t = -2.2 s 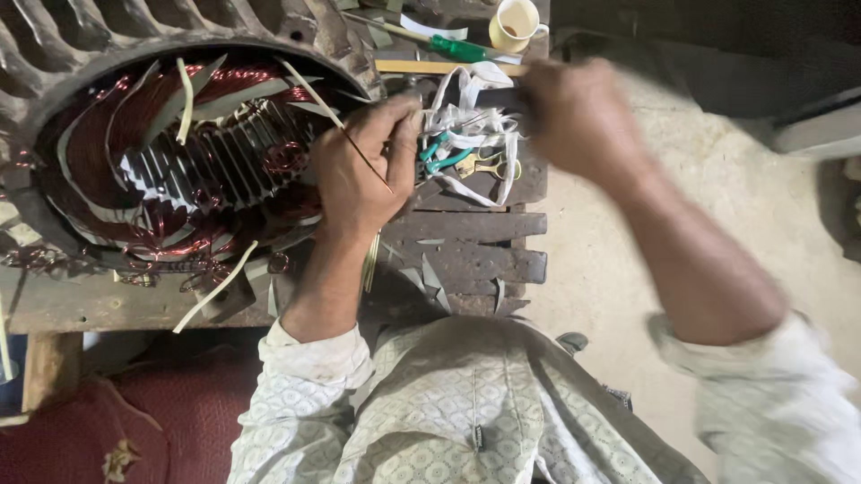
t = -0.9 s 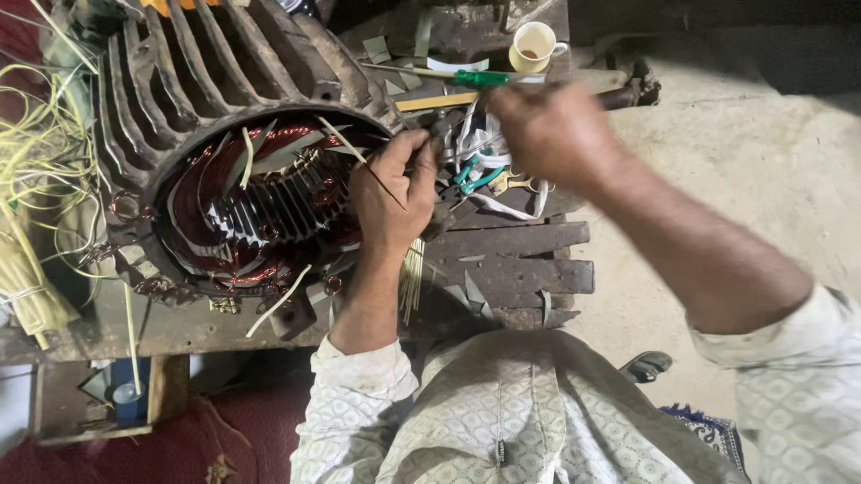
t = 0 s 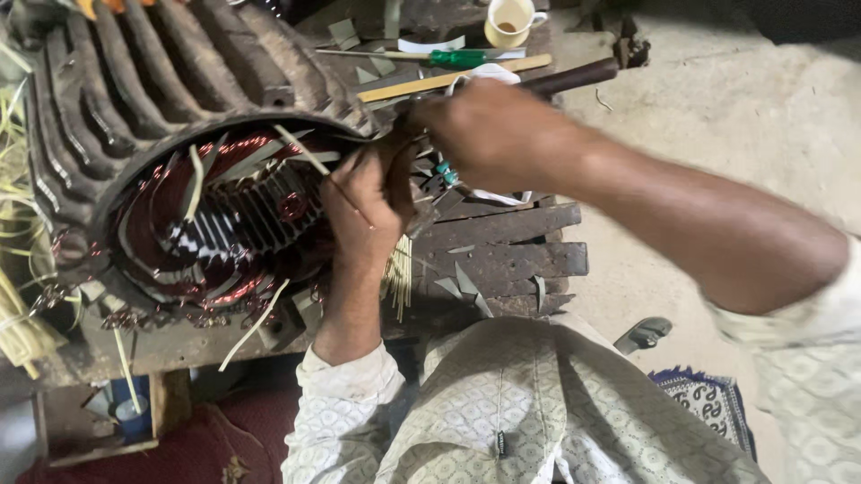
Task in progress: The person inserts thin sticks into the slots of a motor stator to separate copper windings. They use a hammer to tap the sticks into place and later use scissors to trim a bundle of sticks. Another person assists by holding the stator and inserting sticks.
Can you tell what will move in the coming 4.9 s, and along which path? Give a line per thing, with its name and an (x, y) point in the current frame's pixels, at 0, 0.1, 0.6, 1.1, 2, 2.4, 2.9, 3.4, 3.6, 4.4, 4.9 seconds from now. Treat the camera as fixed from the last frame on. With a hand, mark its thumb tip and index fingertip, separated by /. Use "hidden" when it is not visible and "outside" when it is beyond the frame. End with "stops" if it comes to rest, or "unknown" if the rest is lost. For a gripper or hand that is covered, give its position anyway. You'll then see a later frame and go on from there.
dark sandpaper piece: (414, 124) (423, 122) (439, 159) (506, 143) (457, 173) (430, 189) (433, 194) (437, 198) (483, 215) (512, 184) (486, 235)
copper lead with thin cream sleeve: (390, 137) (406, 147) (409, 156) (407, 153) (400, 153) (396, 151) (401, 149) (412, 163) (414, 167) (404, 166) (410, 180)
left hand: (406, 148)/(406, 135) (399, 153)/(399, 140) (400, 158)/(400, 144) (396, 158)/(399, 146) (397, 160)/(396, 150) (388, 159)/(395, 149) (394, 159)/(399, 143) (394, 162)/(411, 152) (410, 168)/(417, 157) (413, 181)/(421, 169) (393, 180)/(411, 170)
right hand: (477, 138)/(440, 113) (473, 138)/(451, 128) (437, 164)/(440, 150) (486, 166)/(506, 156) (447, 177)/(460, 164) (431, 169)/(424, 182) (439, 173)/(453, 152) (442, 176)/(434, 194) (487, 189)/(487, 196) (519, 177)/(507, 179) (468, 232)/(461, 240)

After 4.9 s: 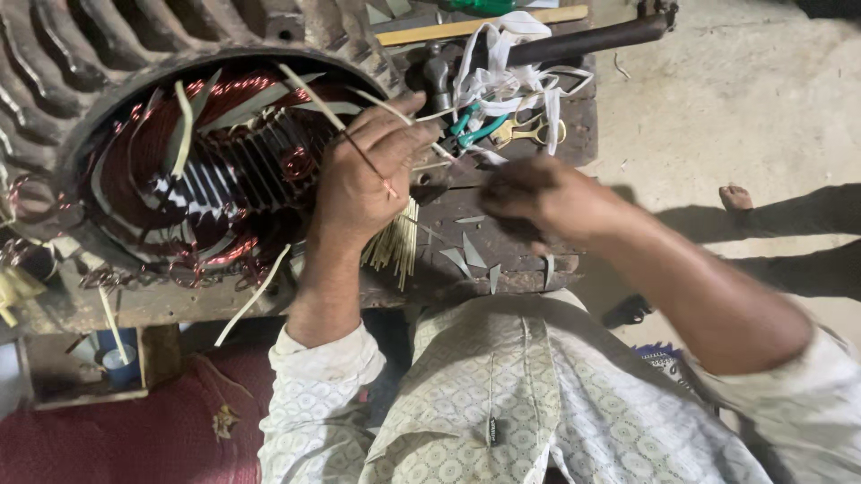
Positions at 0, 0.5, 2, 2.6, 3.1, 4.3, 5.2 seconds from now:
dark sandpaper piece: (509, 208) (506, 174) (528, 96) (488, 113) (464, 97) hidden (440, 90)
copper lead with thin cream sleeve: (430, 142) (436, 138) (437, 101) (430, 110) (427, 112) (432, 92) (413, 99)
left hand: (412, 141)/(433, 131) (426, 133)/(435, 121) (431, 101)/(431, 97) (421, 117)/(422, 102) (414, 121)/(418, 102) (418, 96)/(429, 93) (424, 115)/(426, 97)
right hand: (490, 204)/(481, 212) (500, 185)/(487, 168) (541, 74)/(525, 71) (492, 109)/(500, 129) (452, 107)/(461, 120) (529, 77)/(497, 60) (429, 99)/(438, 103)

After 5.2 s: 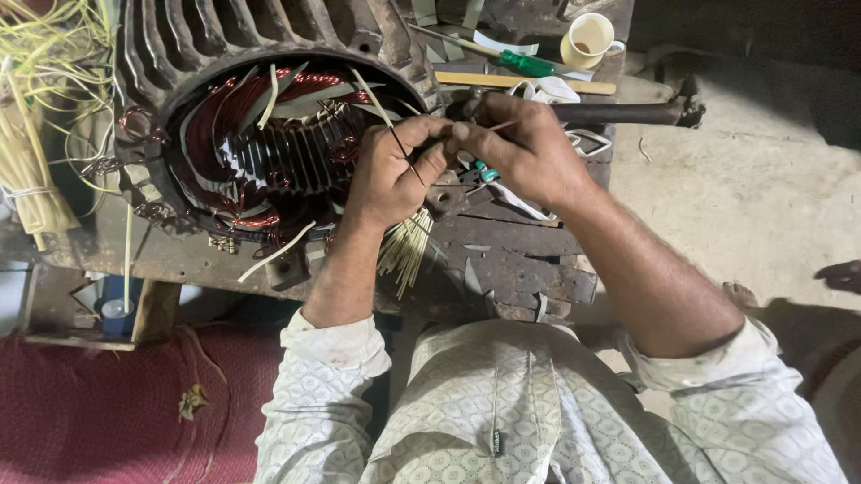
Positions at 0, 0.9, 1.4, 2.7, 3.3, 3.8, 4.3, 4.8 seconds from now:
dark sandpaper piece: (474, 129) (655, 118) (600, 144) (536, 167) (467, 225) (471, 227) (457, 244) (461, 229)
copper lead with thin cream sleeve: (449, 132) (458, 135) (397, 126) (403, 145) (426, 155) (426, 158) stops
left hand: (456, 145)/(461, 132) (463, 143)/(460, 128) (386, 157)/(395, 133) (403, 192)/(415, 170) (421, 186)/(435, 170) (421, 187)/(435, 170) (428, 183)/(441, 168) (431, 185)/(439, 170)
right hand: (463, 134)/(470, 140) (647, 103)/(649, 121) (589, 153)/(589, 146) (531, 180)/(524, 178) (467, 204)/(441, 202) (460, 198)/(449, 199) (438, 222)/(426, 229) (440, 205)/(432, 213)

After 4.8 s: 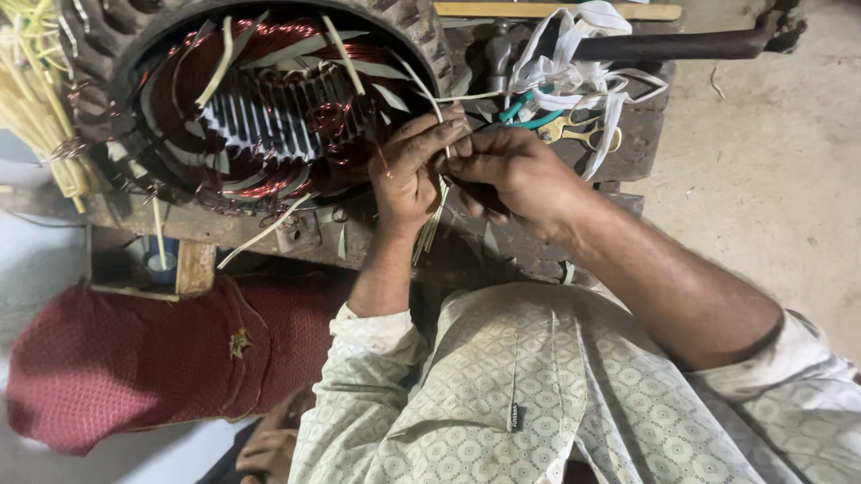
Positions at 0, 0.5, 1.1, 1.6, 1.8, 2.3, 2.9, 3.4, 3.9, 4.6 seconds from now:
dark sandpaper piece: (482, 196) (583, 196) (574, 195) (608, 214) (616, 211) (649, 191) (648, 153) outside outside outside
copper lead with thick cream sleeve: (359, 89) (359, 89) (359, 89) (359, 89) (359, 89) (359, 89) (350, 71) outside outside outside
copper lead with thin cream sleeve: (441, 121) (427, 103) (427, 103) (472, 117) (423, 128) (423, 128) hidden hidden hidden hidden
left hand: (448, 144)/(454, 128) (361, 162)/(288, 135) (397, 160)/(402, 147) (498, 107)/(522, 98) (547, 153)/(573, 151) (475, 165)/(486, 173) (397, 83)/(362, 59) outside outside (412, 23)/outside
right hand: (457, 168)/(449, 178) (586, 194)/(571, 188) (565, 191)/(561, 186) (604, 196)/(594, 187) (617, 197)/(608, 189) (644, 170)/(634, 161) (662, 135)/(646, 113) outside outside outside

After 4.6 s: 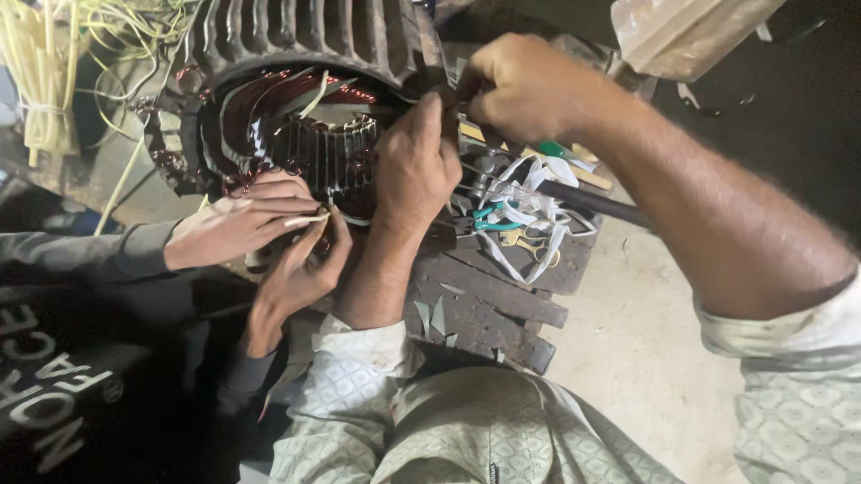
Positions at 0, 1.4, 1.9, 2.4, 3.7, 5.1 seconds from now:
dark sandpaper piece: (465, 91) (474, 122) (470, 104) (576, 115) hidden hidden
copper lead with thick cream sleeve: (444, 102) (464, 101) (462, 112) (465, 115) stops
left hand: (438, 132)/(435, 88) (447, 114)/(446, 94) (444, 123)/(442, 101) (446, 123)/(445, 108) (437, 121)/(435, 114) (433, 116)/(435, 108)
right hand: (483, 113)/(476, 104) (483, 125)/(478, 97) (474, 118)/(465, 112) (578, 133)/(571, 117) (512, 156)/(523, 166) (518, 161)/(500, 167)

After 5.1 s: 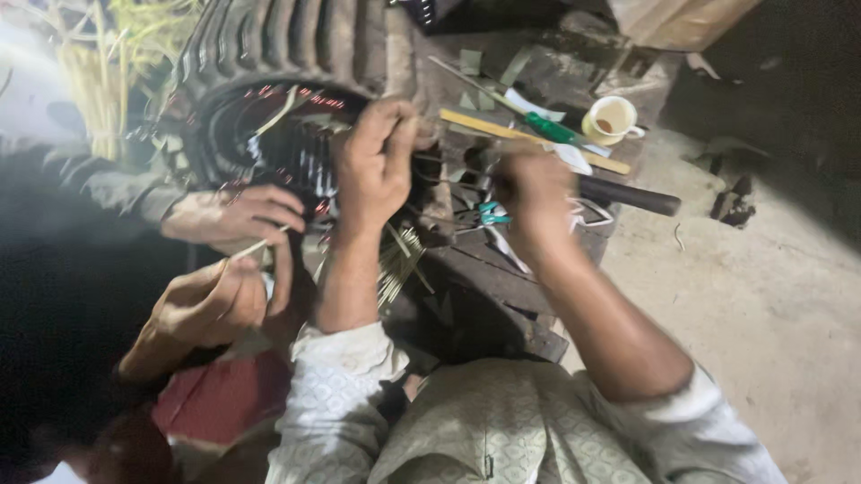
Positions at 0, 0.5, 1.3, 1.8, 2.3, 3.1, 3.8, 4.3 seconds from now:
dark sandpaper piece: hidden (492, 167) (515, 112) (490, 95) (448, 101) (591, 78) (579, 123) hidden
copper lead with thick cream sleeve: (425, 124) (424, 121) (431, 103) (432, 107) (438, 112) (432, 111) (423, 111) (421, 111)
left hand: (411, 119)/(411, 111) (414, 113)/(411, 104) (426, 108)/(420, 100) (425, 109)/(418, 99) (421, 114)/(416, 99) stops
right hand: (505, 156)/(488, 163) (504, 145)/(489, 144) (509, 103)/(508, 86) (482, 105)/(482, 90) (460, 117)/(455, 99) (561, 75)/(566, 55) (570, 77)/(568, 98) (514, 125)/(514, 124)

